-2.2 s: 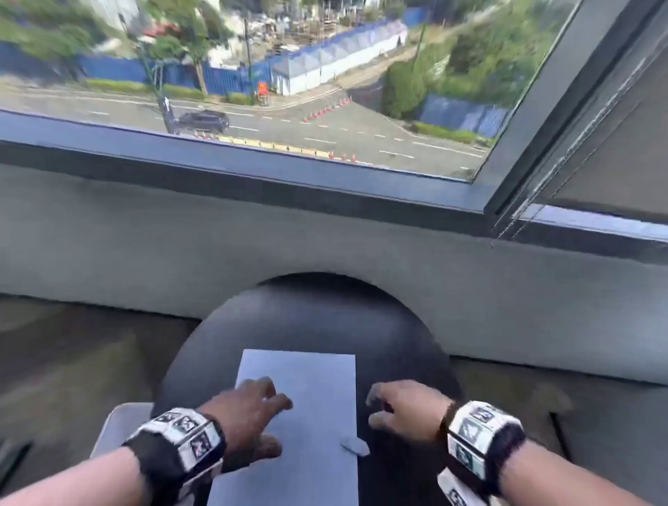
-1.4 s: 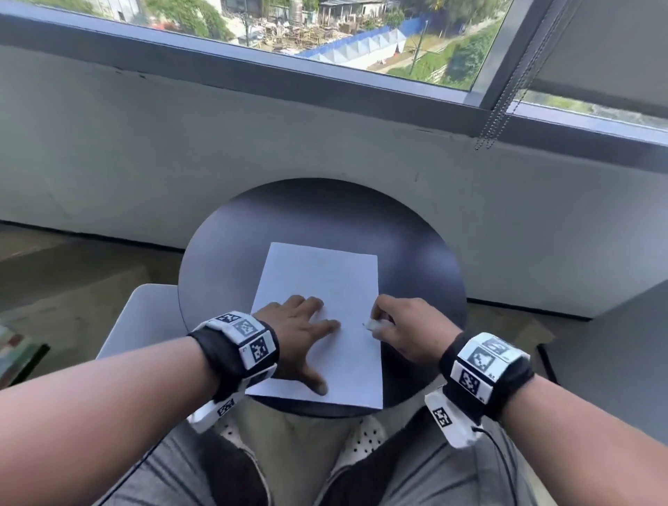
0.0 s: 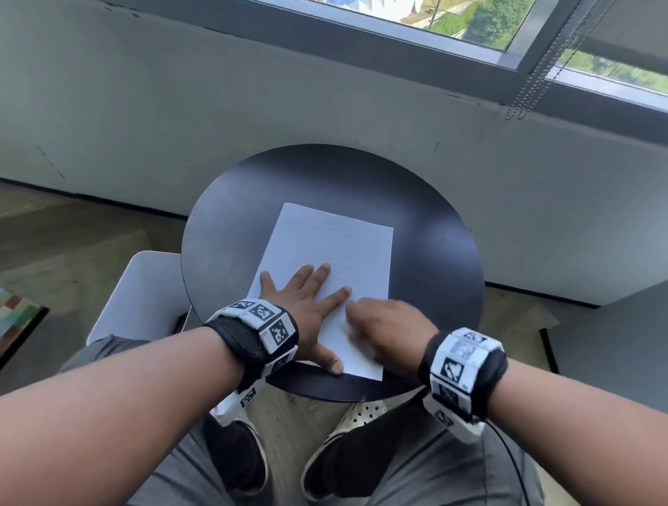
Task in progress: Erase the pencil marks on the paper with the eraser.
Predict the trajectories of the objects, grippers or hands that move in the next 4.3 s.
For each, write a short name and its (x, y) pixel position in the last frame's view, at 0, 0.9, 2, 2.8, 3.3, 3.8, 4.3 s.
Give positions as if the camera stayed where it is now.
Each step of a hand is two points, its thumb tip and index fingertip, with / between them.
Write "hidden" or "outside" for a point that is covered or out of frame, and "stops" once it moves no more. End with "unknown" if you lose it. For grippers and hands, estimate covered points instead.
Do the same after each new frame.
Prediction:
white sheet of paper: (326, 284) (326, 284) (323, 293) stops
small white eraser: (349, 327) (377, 309) (373, 302) (364, 321) (361, 315) (357, 309) (335, 350)
left hand: (344, 370)/(347, 284) (351, 372)/(350, 287) (322, 363)/(345, 297) (327, 374)/(345, 295) (327, 375)/(343, 295) (328, 373)/(344, 295) (335, 370)/(341, 287)
right hand: (349, 329)/(360, 325) (375, 305)/(392, 307) (371, 299)/(386, 300) (363, 320)/(372, 317) (342, 364)/(338, 355) (357, 309)/(366, 305) (334, 348)/(337, 345)

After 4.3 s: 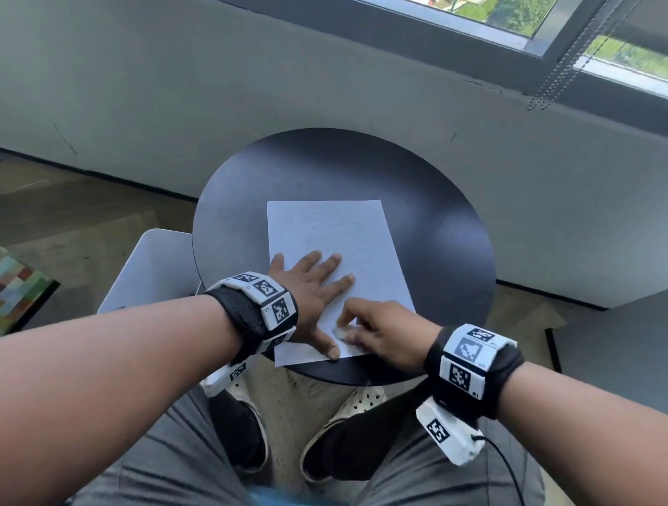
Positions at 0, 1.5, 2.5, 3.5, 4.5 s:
small white eraser: (343, 333) (345, 310) (333, 337) (338, 316) (364, 300)
left hand: (341, 353)/(351, 272) (342, 356)/(352, 273) (325, 358)/(340, 276) (327, 360)/(340, 275) (327, 356)/(336, 271)
right hand: (342, 332)/(345, 328) (347, 307)/(352, 301) (331, 337)/(343, 330) (335, 315)/(345, 309) (358, 295)/(373, 298)

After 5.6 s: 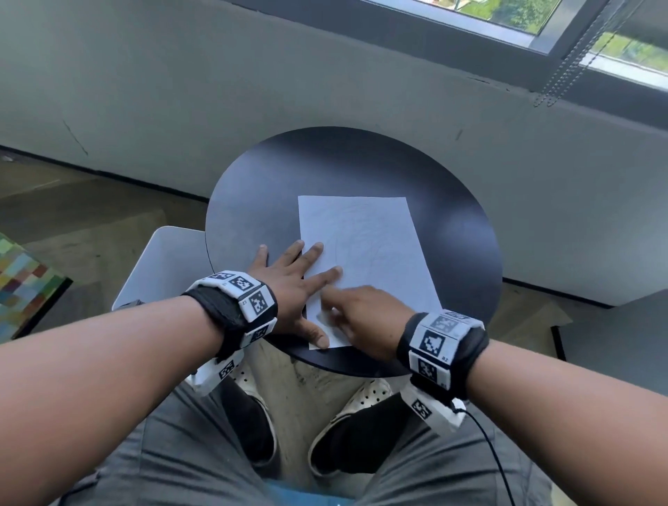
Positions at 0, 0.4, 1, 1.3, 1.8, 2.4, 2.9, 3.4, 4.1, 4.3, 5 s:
white sheet of paper: (364, 267) (364, 267) (364, 267) (364, 267) (364, 267) (364, 267) (370, 277) (370, 281) stops
small white eraser: (327, 317) (329, 325) (355, 296) (372, 283) (383, 281) (346, 288) (369, 278) (338, 268) (323, 313) (349, 258) (335, 303)
left hand: (332, 343)/(339, 265) (331, 343)/(338, 266) (333, 344)/(343, 268) (333, 345)/(343, 268) (330, 346)/(342, 269) (330, 348)/(327, 258) (334, 331)/(331, 267) (325, 322)/(320, 243) (325, 327)/(326, 247) (326, 331)/(332, 250) (327, 332)/(345, 258)
right hand: (329, 316)/(332, 310) (333, 325)/(335, 321) (356, 294)/(363, 291) (371, 277)/(383, 280) (380, 278)/(389, 281) (345, 294)/(352, 289) (363, 274)/(375, 278) (333, 262)/(344, 263) (332, 318)/(330, 311) (346, 255)/(357, 253) (340, 302)/(342, 296)

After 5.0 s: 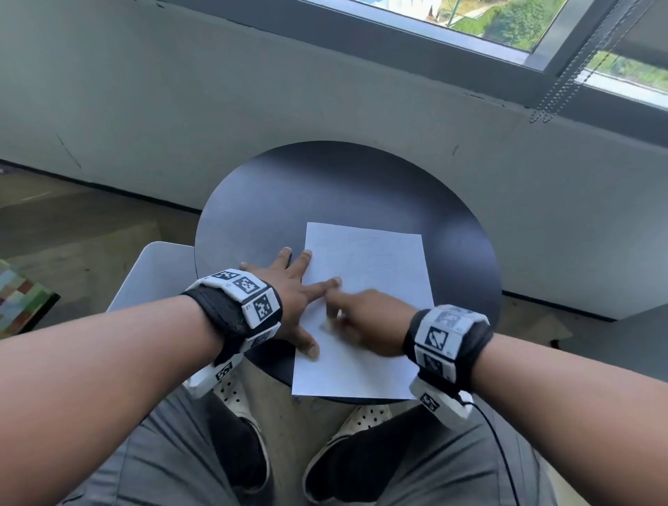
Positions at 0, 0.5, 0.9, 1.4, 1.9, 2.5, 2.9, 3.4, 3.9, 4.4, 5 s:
small white eraser: (329, 326) (351, 294) (357, 288) (359, 293) (337, 324) (363, 293) (369, 292) (380, 291) (358, 320) (351, 341) (386, 295)
left hand: (321, 357)/(340, 277) (324, 356)/(342, 274) (325, 358)/(341, 275) (326, 356)/(346, 277) (325, 357)/(349, 279) (322, 356)/(346, 280) (323, 356)/(352, 282) (334, 369)/(361, 282) stops
right hand: (334, 324)/(336, 317) (348, 291)/(361, 288) (355, 284)/(367, 283) (358, 292)/(367, 291) (338, 323)/(341, 311) (363, 292)/(374, 291) (370, 290)/(385, 292) (381, 291)/(394, 290) (363, 320)/(365, 313) (355, 336)/(358, 330) (386, 297)/(400, 298)

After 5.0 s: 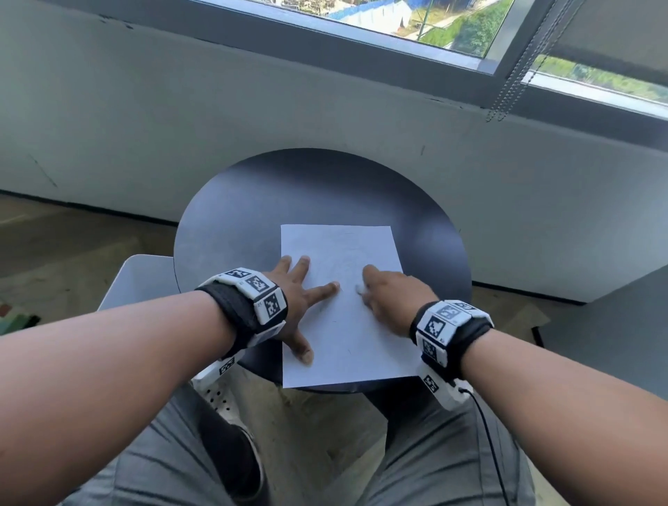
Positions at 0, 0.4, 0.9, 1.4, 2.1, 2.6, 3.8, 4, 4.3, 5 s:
small white eraser: (361, 289) (363, 287) (345, 318) (325, 354) (341, 331) (346, 317) (356, 308) (333, 338) (380, 293) (333, 336)
left hand: (311, 360)/(338, 279) (315, 361)/(342, 281) (319, 362)/(342, 281) (313, 367)/(324, 282) (315, 365)/(322, 286) (314, 370)/(321, 287) (314, 370)/(320, 289) (314, 371)/(320, 289) (315, 371)/(321, 288) (306, 333)/(311, 281)
right hand: (361, 290)/(374, 291) (365, 289)/(374, 288) (337, 349)/(338, 344) (327, 354)/(344, 351) (346, 327)/(358, 327) (347, 314)/(361, 312) (358, 308)/(374, 308) (340, 336)/(349, 334) (381, 291)/(396, 295) (329, 338)/(340, 340)

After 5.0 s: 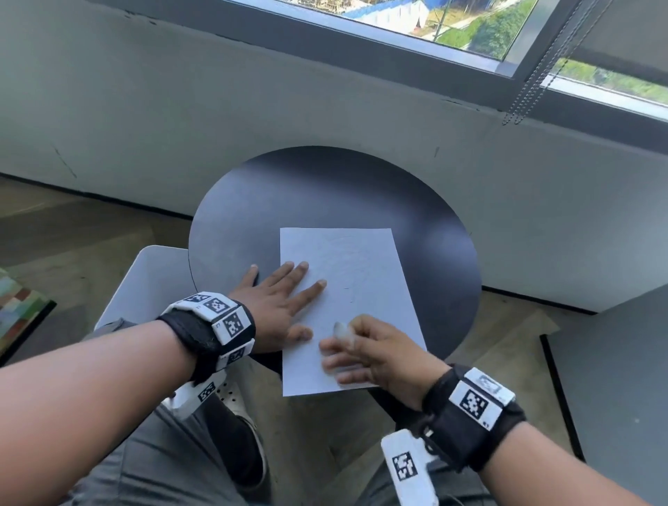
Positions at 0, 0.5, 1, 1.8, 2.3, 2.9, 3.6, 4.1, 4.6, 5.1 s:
white sheet of paper: (348, 304) (343, 309) (343, 309) (343, 309) (350, 320) stops
small white eraser: (341, 332) (360, 277) (312, 292) (362, 266) (367, 245) (319, 267) (327, 267) (305, 306) (327, 273) (325, 282)
left hand: (314, 328)/(321, 278) (296, 349)/(291, 269) (297, 352)/(293, 268) (297, 352)/(292, 269) (301, 351)/(297, 276) (310, 331)/(308, 252) (310, 333)/(319, 255) stops
right hand: (337, 334)/(348, 337) (357, 286)/(357, 288) (315, 290)/(317, 297) (357, 269)/(357, 274) (364, 235)/(367, 251) (317, 264)/(328, 262) (325, 266)/(337, 265) (312, 308)/(316, 306) (327, 273)/(333, 270) (328, 281)/(329, 277)

